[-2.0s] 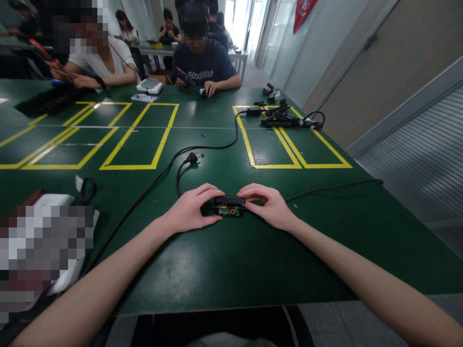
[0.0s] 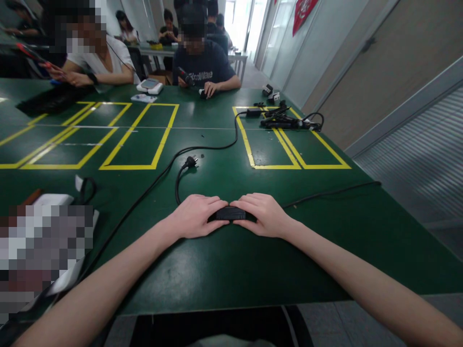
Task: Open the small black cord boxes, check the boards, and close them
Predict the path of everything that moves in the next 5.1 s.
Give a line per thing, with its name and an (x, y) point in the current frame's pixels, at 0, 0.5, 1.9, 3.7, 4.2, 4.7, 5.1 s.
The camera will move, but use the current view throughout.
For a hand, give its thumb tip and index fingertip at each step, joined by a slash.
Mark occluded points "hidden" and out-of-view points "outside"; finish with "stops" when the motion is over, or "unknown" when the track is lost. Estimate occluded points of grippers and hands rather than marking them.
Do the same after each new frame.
black power cord with circuit board: (231, 214) (232, 214) (229, 213) (327, 158) (327, 162) stops
black cord box lid: (231, 212) (232, 212) (228, 211) (326, 155) (325, 159) stops
black cord box base shell: (231, 219) (232, 218) (229, 217) (326, 162) (324, 167) (323, 171) (320, 167)
left hand: (227, 221)/(227, 209) (233, 220)/(230, 208) (232, 220)/(221, 216) (220, 205)/(228, 198) (221, 206)/(228, 200) stops
right hand: (233, 222)/(230, 209) (234, 221)/(231, 208) (237, 220)/(230, 209) (318, 162)/(328, 153) unknown

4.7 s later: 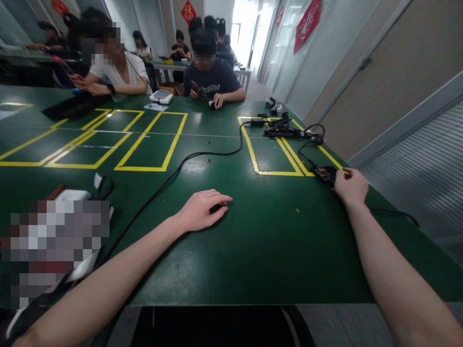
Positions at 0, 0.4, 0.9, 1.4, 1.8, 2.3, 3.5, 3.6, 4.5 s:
black power cord with circuit board: (329, 174) (332, 172) (306, 182) (277, 192) (251, 202) (241, 215) (240, 208) (238, 209) (231, 203)
black cord box lid: (327, 172) (326, 169) (301, 176) (271, 185) (243, 192) (233, 205) (232, 194) (232, 194) (229, 189)
black cord box base shell: (326, 179) (322, 175) (298, 186) (269, 199) (242, 211) (240, 231) (236, 227) (236, 227) (232, 218)
left hand: (226, 208)/(232, 203) (226, 208)/(232, 204) (226, 208)/(231, 207) (227, 208)/(231, 208) (229, 211)/(233, 203) (234, 226)/(227, 218) (227, 210)/(226, 211) (226, 209)/(225, 211) (217, 202)/(215, 202)
right hand: (338, 172)/(337, 169) (322, 171)/(337, 166) unknown

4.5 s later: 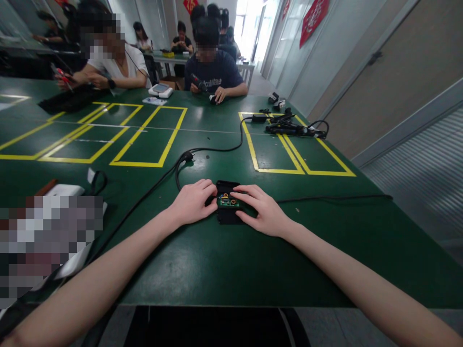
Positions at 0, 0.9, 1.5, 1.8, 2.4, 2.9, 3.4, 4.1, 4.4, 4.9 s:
black power cord with circuit board: (229, 200) (228, 197) (227, 212) (228, 205) stops
left hand: (214, 200)/(212, 200) (213, 198)/(217, 188) (209, 208)/(206, 210) (211, 206)/(210, 206) (212, 205)/(212, 206) (213, 205)/(215, 206) (214, 204)/(215, 206) (213, 204)/(214, 208) (218, 205)/(222, 192) (222, 215)/(228, 199)
right hand: (239, 211)/(228, 196) (246, 204)/(239, 197) (249, 210)/(242, 210) (250, 206)/(242, 205) (244, 210)/(242, 204) (244, 211)/(244, 207) (243, 211)/(247, 209) (243, 212)/(244, 210) (246, 201)/(240, 192) (245, 200)/(235, 199)

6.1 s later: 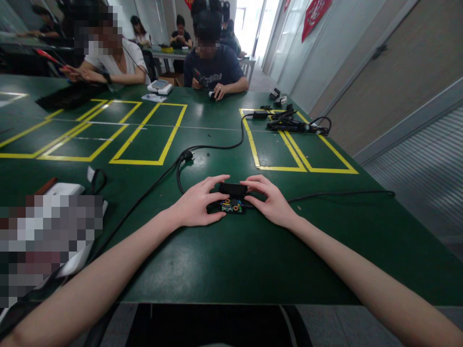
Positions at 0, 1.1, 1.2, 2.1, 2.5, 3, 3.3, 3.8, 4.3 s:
black cord box lid: (233, 191) (233, 191) (233, 191) (232, 202) (232, 202) (232, 202) (232, 201) (234, 204) (229, 204)
left hand: (222, 212)/(229, 201) (222, 212)/(228, 201) (223, 212)/(228, 200) (221, 213)/(227, 195) (223, 212)/(224, 205) (224, 209)/(227, 197) (228, 207)/(230, 197) (232, 213)/(230, 202) (234, 213)/(227, 205)
right hand: (246, 196)/(237, 186) (246, 196)/(238, 188) (245, 196)/(239, 188) (248, 198)/(240, 194) (243, 205)/(238, 200) (238, 210)/(231, 197) (238, 209)/(231, 199) (237, 214)/(233, 202) (244, 212)/(231, 204)

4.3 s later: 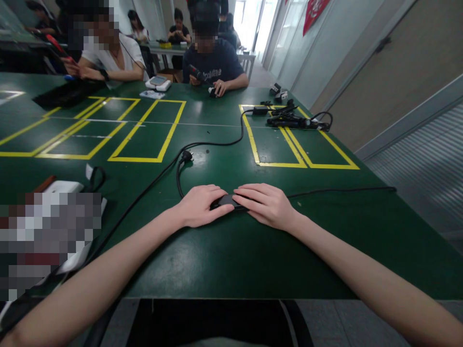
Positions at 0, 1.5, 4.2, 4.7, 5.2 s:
black power cord with circuit board: (230, 204) (231, 204) (337, 164) (318, 165) (301, 166)
black cord box lid: (229, 200) (231, 201) (332, 161) (312, 162) (293, 162)
black cord box base shell: (235, 209) (233, 208) (329, 168) (308, 169) (288, 170)
left hand: (234, 209)/(227, 202) (234, 210)/(232, 194) (227, 207)/(234, 196) (227, 208)/(234, 198) (227, 208)/(233, 201)
right hand: (244, 208)/(231, 201) (242, 207)/(230, 196) (324, 165)/(341, 158) unknown

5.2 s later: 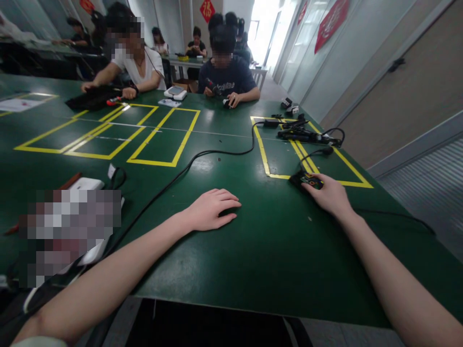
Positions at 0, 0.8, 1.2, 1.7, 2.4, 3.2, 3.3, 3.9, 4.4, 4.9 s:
black power cord with circuit board: (311, 180) (249, 220) (250, 220) (251, 205) (245, 214) (243, 210) (244, 210) (238, 206) stops
black cord box lid: (303, 175) (242, 207) (237, 204) (240, 197) (241, 197) (242, 193) stops
black cord box base shell: (297, 183) (244, 240) (244, 239) (244, 232) (243, 234) (241, 235) (241, 235) (240, 228) (238, 217) (239, 217)
left hand: (235, 216)/(241, 209) (240, 235)/(233, 211) (238, 233)/(241, 201) (238, 233)/(238, 204) (236, 229)/(237, 202) (238, 222)/(235, 211) (234, 212)/(233, 210) (225, 205)/(227, 206) stops
right hand: (303, 183)/(306, 177) (247, 227)/(240, 215) (246, 225)/(240, 214) (248, 210)/(243, 201) (241, 218)/(236, 206) (238, 216)/(237, 206) (239, 215)/(237, 205) (242, 221)/(238, 200) (241, 209)/(237, 199) (251, 202)/(247, 196)

